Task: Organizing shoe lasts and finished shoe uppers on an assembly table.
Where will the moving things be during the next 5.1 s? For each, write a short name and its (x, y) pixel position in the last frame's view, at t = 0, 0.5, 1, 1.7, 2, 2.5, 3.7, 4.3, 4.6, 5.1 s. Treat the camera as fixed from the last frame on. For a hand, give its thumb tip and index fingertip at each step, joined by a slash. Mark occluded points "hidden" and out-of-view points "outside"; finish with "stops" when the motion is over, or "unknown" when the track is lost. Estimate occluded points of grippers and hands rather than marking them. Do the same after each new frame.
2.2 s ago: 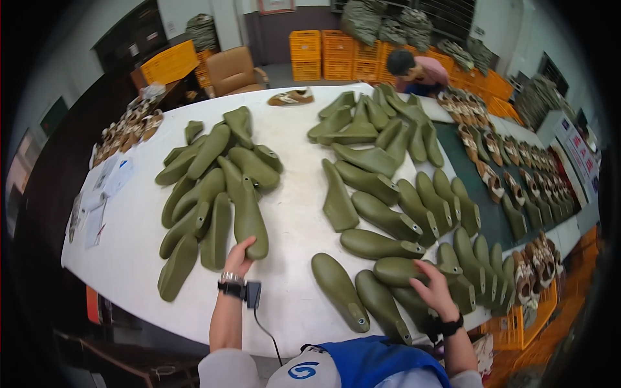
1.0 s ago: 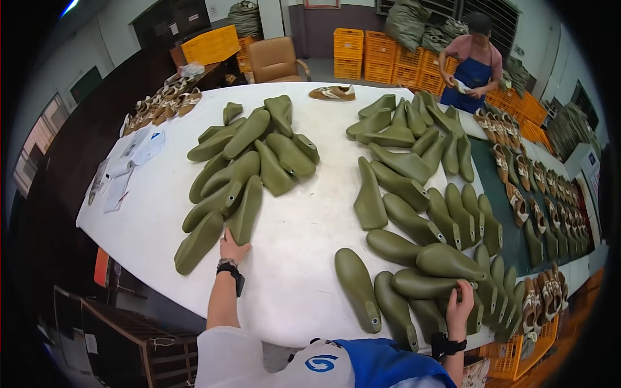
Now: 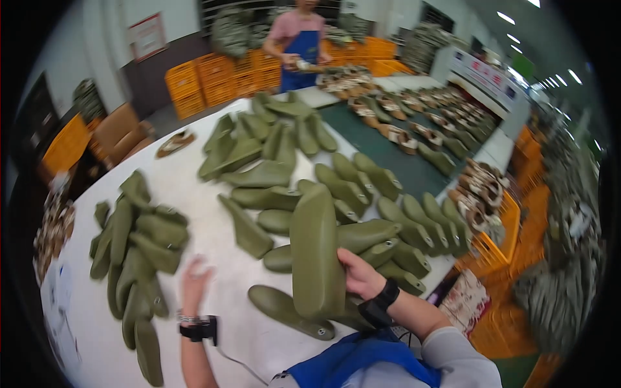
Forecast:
green shoe last: (315, 252) (379, 202) stops
green shoe last: (150, 293) (147, 282) (244, 242) (292, 217) stops
green shoe last: (147, 351) (147, 351) (147, 351) (147, 355) (167, 360) (229, 296) (280, 156) stops
green shoe last: (133, 315) (133, 315) (133, 315) (133, 315) (133, 315) (133, 315) (166, 325) (317, 269) (414, 229) (418, 213)
left hand: (211, 271)/(203, 259) (148, 293)/(139, 291) (228, 260)/(228, 251) (153, 326)/(139, 325) (187, 344)/(172, 339) (170, 298)/(181, 292) (179, 339)/(186, 336) (186, 269)/(181, 264) (132, 304)/(122, 300) (168, 252)/(152, 252)
right hand: (338, 249)/(320, 247) (382, 205)/(392, 211) (391, 224)/(393, 217) (398, 237)/(399, 215) (392, 238)/(393, 215) (306, 282)/(295, 270) (291, 246)/(283, 239) (361, 250)/(339, 265) (429, 254)/(411, 258) (422, 253)/(407, 249)

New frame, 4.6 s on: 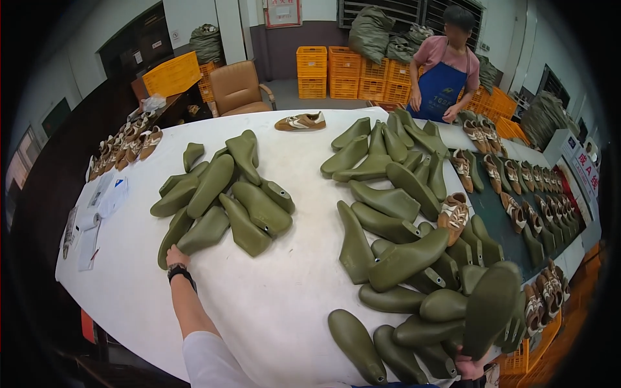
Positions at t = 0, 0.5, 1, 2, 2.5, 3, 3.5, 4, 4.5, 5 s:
green shoe last: (490, 310) (503, 299) (494, 305) (489, 307) (495, 303) (505, 304) (502, 311) (503, 306) (511, 303) (540, 288)
green shoe last: (278, 195) (278, 195) (278, 195) (297, 197) (335, 350) (335, 350) (323, 347) (354, 178) (354, 158) (354, 158)
green shoe last: (261, 207) (261, 207) (261, 207) (261, 207) (276, 223) (316, 249) (367, 328) stops
left hand: (185, 256)/(175, 247) (253, 228)/(235, 219) (248, 218)/(231, 220) (306, 214)/(303, 214) (283, 229)/(264, 222) (306, 254)/(302, 263) (320, 366)/(307, 349) (347, 207)/(338, 194) (353, 349)/(343, 333) (179, 262)/(170, 254)
right hand: (489, 338)/(474, 335) (487, 335)/(478, 327) (478, 338)/(468, 337) (473, 317)/(463, 315) (472, 342)/(463, 335) (476, 344)/(467, 339) (477, 347)/(471, 339) (484, 345)/(475, 340) (490, 344)/(482, 334) (516, 338)/(508, 330)

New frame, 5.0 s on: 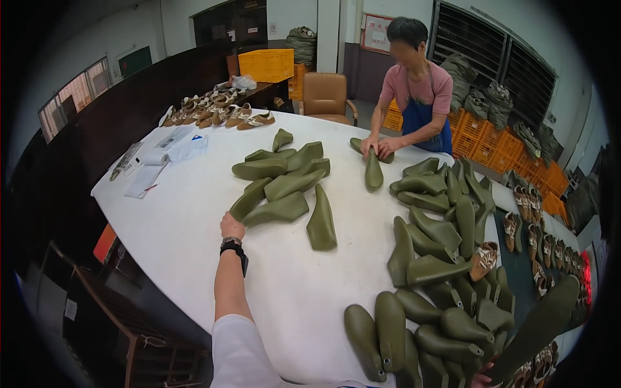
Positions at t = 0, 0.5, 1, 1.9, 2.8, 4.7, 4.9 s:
green shoe last: (537, 328) (497, 293) (486, 303) (496, 306) (455, 313) (526, 301) (527, 309)
green shoe last: (321, 220) (321, 220) (358, 231) (378, 237) (378, 237) hidden hidden
green shoe last: (277, 209) (277, 209) (330, 231) (364, 212) (364, 212) hidden hidden
green shoe last: (248, 199) (247, 196) (311, 192) (341, 194) (333, 195) hidden hidden
green shoe last: (293, 183) (293, 183) (347, 183) (368, 176) (368, 176) hidden hidden
green shoe last: (259, 169) (259, 169) (259, 169) (259, 169) (250, 197) (495, 364) (535, 329)
left hand: (237, 223)/(230, 214) (245, 218)/(237, 207) (321, 219)/(309, 203) (339, 189)/(340, 189) (251, 225)/(236, 202) outside/(472, 384) (524, 362)/(519, 337)
right hand: (507, 370)/(502, 360) (485, 331)/(475, 323) (483, 334)/(472, 328) (479, 337)/(468, 334) (472, 340)/(452, 328) (526, 317)/(530, 311) (529, 353)/(517, 341)

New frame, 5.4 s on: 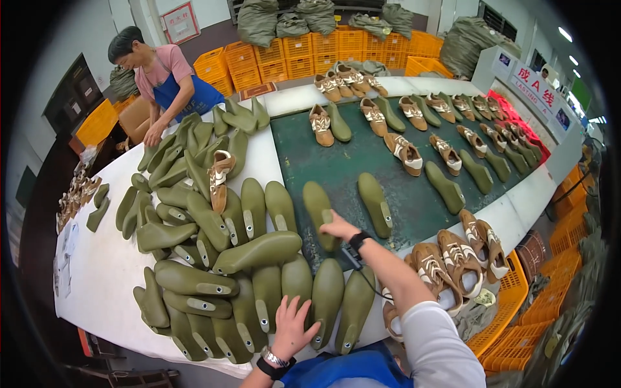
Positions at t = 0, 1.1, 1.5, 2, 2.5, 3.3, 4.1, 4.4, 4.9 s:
brown and white shoe upper: (436, 274) (436, 274) (436, 274) (436, 274) (436, 274) (426, 273) (362, 269) (375, 228) (349, 167)
left hand: (318, 324)/(308, 302) (323, 367)/(315, 348) (302, 374)/(307, 379) (284, 372)/(284, 378) (288, 368)/(285, 369) (300, 377)/(293, 374) (368, 323)/(355, 297) (320, 330)/(311, 313) (323, 331)/(309, 314)
right hand: (320, 229)/(326, 213) (403, 368)/(394, 365) (392, 329)/(392, 325) (377, 335)/(378, 335) (395, 343)/(397, 343) (437, 308)/(441, 300) (385, 334)/(391, 330) (386, 260)/(389, 245) (348, 199)/(347, 183)

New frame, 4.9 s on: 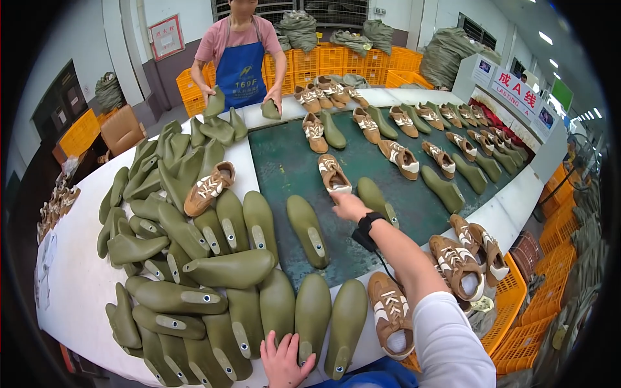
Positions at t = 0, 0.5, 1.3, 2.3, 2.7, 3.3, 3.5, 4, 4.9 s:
green shoe last: (308, 231) (310, 230) (326, 221) stops
brown and white shoe upper: (334, 177) (350, 177) stops
brown and white shoe upper: (210, 188) (210, 188) (206, 191) (389, 339) (400, 312) (364, 328) (358, 332) (355, 338) (367, 346)
left hand: (313, 355)/(295, 335) (311, 352)/(295, 335) (326, 357)/(306, 338) (354, 334)/(330, 304) (371, 341)/(365, 317) (330, 345)/(328, 339) (329, 349)/(327, 343) (327, 347)/(324, 339) (329, 362)/(339, 358)
right hand: (335, 208)/(332, 191) (319, 249)/(310, 226) (214, 212)/(215, 208) outside/(344, 368) (412, 337)/(421, 308) (379, 345)/(373, 331) (369, 347)/(354, 342) (367, 347)/(349, 347) (387, 341)/(405, 321)

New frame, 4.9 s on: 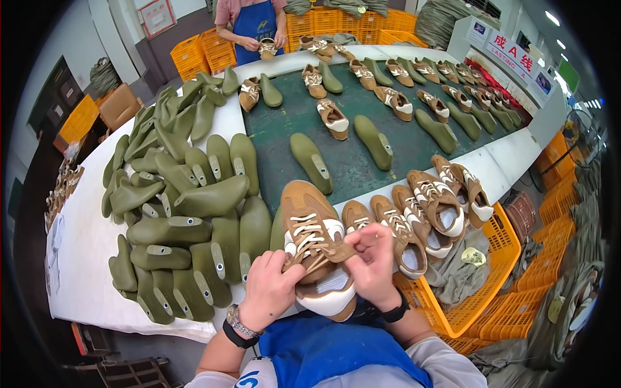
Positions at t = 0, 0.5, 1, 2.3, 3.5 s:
brown and white shoe upper: (316, 247) (285, 233) (297, 165) (275, 139) (275, 139)
left hand: (290, 275)/(298, 269) (264, 252)/(262, 231) (295, 281)/(285, 256) (313, 287)/(294, 258) (258, 253)/(241, 250)
right hand: (344, 253)/(361, 230) (314, 312)/(302, 284) (320, 183)/(313, 168) (316, 278)/(320, 243) (299, 274)/(300, 255)

